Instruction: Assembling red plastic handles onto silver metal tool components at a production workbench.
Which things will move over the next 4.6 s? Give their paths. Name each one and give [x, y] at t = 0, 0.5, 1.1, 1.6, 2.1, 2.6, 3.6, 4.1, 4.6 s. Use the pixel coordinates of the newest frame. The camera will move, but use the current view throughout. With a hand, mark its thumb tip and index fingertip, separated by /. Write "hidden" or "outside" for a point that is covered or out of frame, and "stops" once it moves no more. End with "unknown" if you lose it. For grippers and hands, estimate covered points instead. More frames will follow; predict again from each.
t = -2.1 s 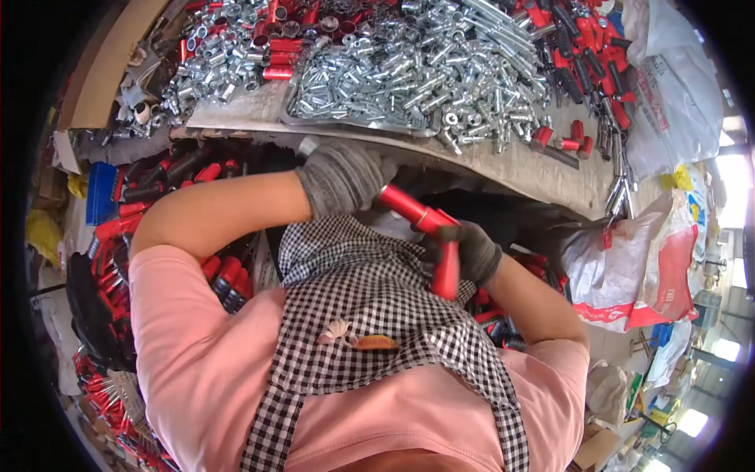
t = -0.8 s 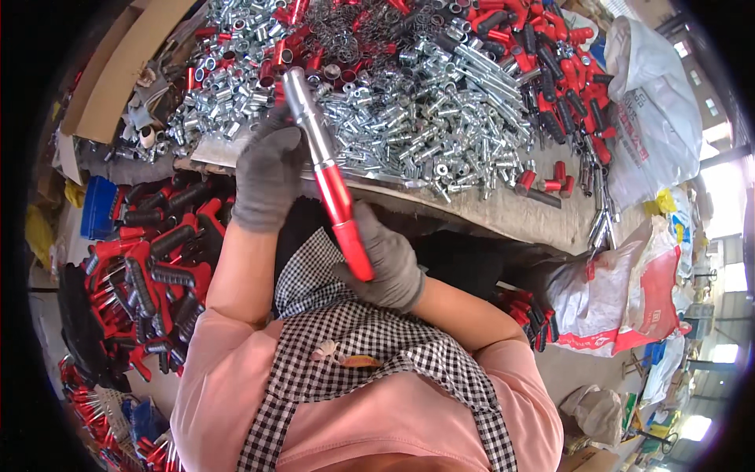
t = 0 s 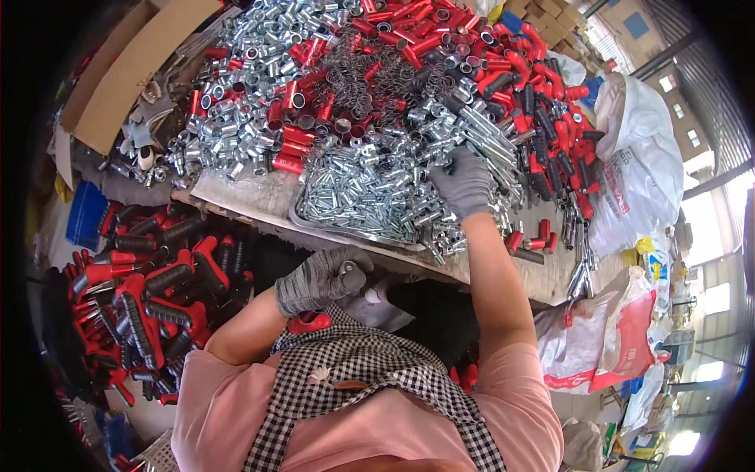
red-handled tool with silver barrel: [328, 297] [330, 308] [339, 297] [336, 304] [331, 315] [328, 308] [329, 311] [333, 301] [395, 301]
small silver nozzle fitting: hidden [371, 278] [369, 270] [381, 276] [388, 285] [396, 294] [404, 300] hidden hidden
silver knurled end sleeve: hidden hidden hidden hidden [371, 299] [376, 299] [381, 304] [370, 281] hidden
left hand: [364, 277]/[365, 280] [386, 318]/[398, 272] [378, 289]/[386, 264] [383, 294]/[388, 265] [373, 313]/[384, 294] [373, 324]/[377, 296] [381, 327]/[381, 303] [363, 295]/[359, 279] [376, 280]/[386, 276]
right hand: [434, 172]/[453, 162] [378, 289]/[372, 271] [416, 267]/[411, 241] [522, 202]/[532, 190] [384, 315]/[367, 289] [399, 297]/[396, 233] [391, 312]/[388, 278] [391, 315]/[388, 282] [415, 319]/[404, 309]

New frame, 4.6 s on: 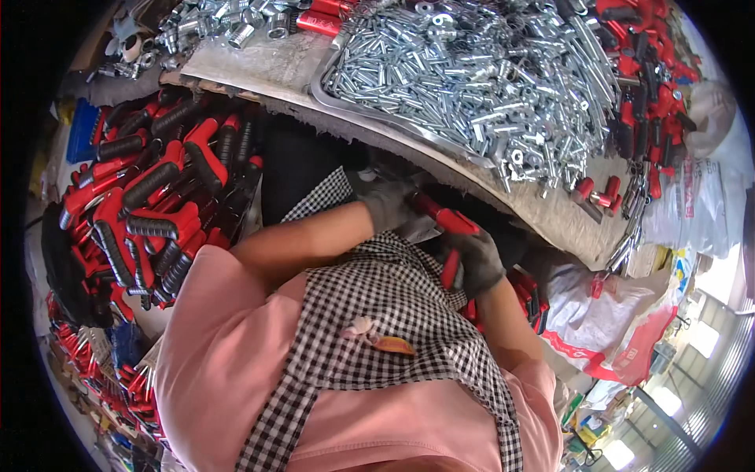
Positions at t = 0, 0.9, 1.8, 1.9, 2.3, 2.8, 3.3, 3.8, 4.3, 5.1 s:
red-handled tool with silver barrel: [434, 212] [435, 214] hidden hidden hidden hidden [457, 269] [535, 354] [525, 285] [520, 412]
small silver nozzle fitting: hidden hidden hidden hidden hidden hidden [437, 205] [531, 279] hidden hidden
silver knurled end sleeve: hidden hidden hidden hidden hidden hidden [443, 227] [532, 303] [528, 333] [521, 375]
left hand: [416, 181]/[429, 179] [438, 198]/[453, 188] [410, 206]/[415, 192] [413, 206]/[417, 191] [401, 204]/[401, 198] [391, 220]/[408, 213] [421, 181]/[432, 180] [482, 249]/[489, 241] [454, 252]/[449, 248] [472, 277]/[464, 262]
right hand: [453, 244]/[443, 226] [433, 194]/[430, 191] [399, 168]/[405, 151] [398, 176]/[405, 159] [382, 181]/[387, 165] [395, 186]/[399, 172] [461, 310]/[456, 279] [529, 396]/[545, 370] [526, 293]/[531, 287] [512, 446]/[530, 431]

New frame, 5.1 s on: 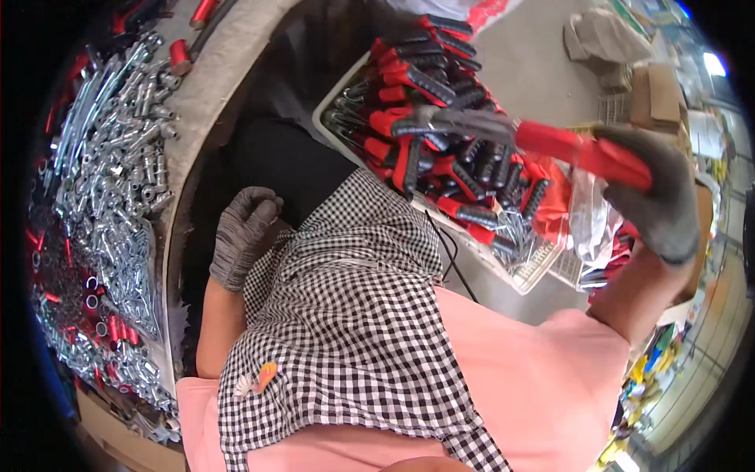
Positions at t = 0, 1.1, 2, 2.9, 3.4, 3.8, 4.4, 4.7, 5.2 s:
red-handled tool with silver barrel: [543, 139] [459, 202] hidden hidden hidden hidden hidden hidden hidden
long silver metal rod: hidden hidden hidden hidden hidden [107, 83] [170, 239] [177, 240] [179, 295]
left hand: [276, 203]/[276, 197] [300, 216]/[301, 207] [312, 230]/[312, 221] [274, 225]/[270, 211] [181, 277]/[178, 270] [147, 280]/[144, 273] [139, 265]/[131, 252] [149, 289]/[141, 277] [166, 290]/[159, 276]
right hand: [607, 188]/[596, 135] [472, 208]/[466, 189] [421, 200]/[418, 193] [401, 190]/[394, 182] [148, 141]/[130, 133] [108, 76]/[104, 66] [140, 232]/[144, 236] [147, 232]/[146, 234] [169, 291]/[149, 283]

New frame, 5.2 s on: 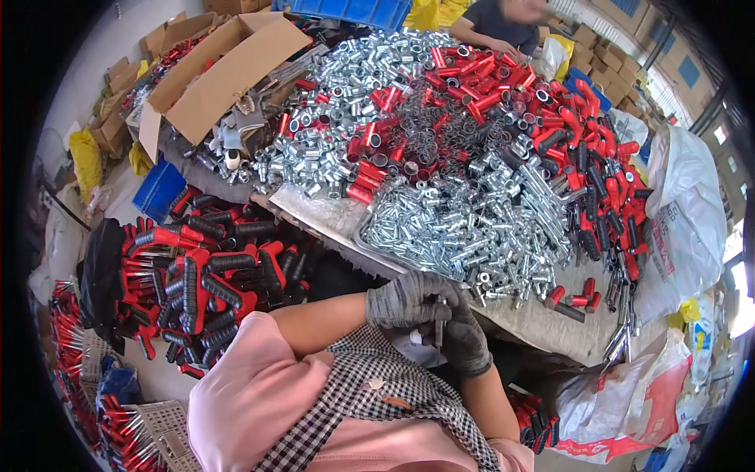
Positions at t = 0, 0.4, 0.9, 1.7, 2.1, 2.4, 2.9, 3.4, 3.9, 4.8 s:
long silver metal rod: [440, 321] [447, 284] [445, 278] [443, 292] [456, 322] [437, 345] [515, 329] [486, 354] [489, 363] [535, 388]
silver metal tube sleeve: hidden hidden hidden [389, 217] [438, 300] [432, 337] [527, 308] [485, 319] [471, 345] [533, 370]
left hand: [450, 315]/[454, 305] [360, 94]/[354, 94] [368, 105]/[353, 96] [380, 212]/[385, 206] [432, 298]/[435, 282] [440, 347]/[455, 329] [406, 238]/[409, 219] [423, 250]/[426, 230] [461, 349]/[471, 332] [622, 307]/[618, 287]
right hand: [457, 326]/[441, 282] [440, 302]/[432, 287] [435, 298]/[433, 281] [439, 311]/[440, 293] [453, 340]/[450, 320] [422, 352]/[432, 322] [520, 314]/[508, 306] [510, 348]/[485, 339] [481, 373]/[495, 345] [526, 390]/[535, 382]

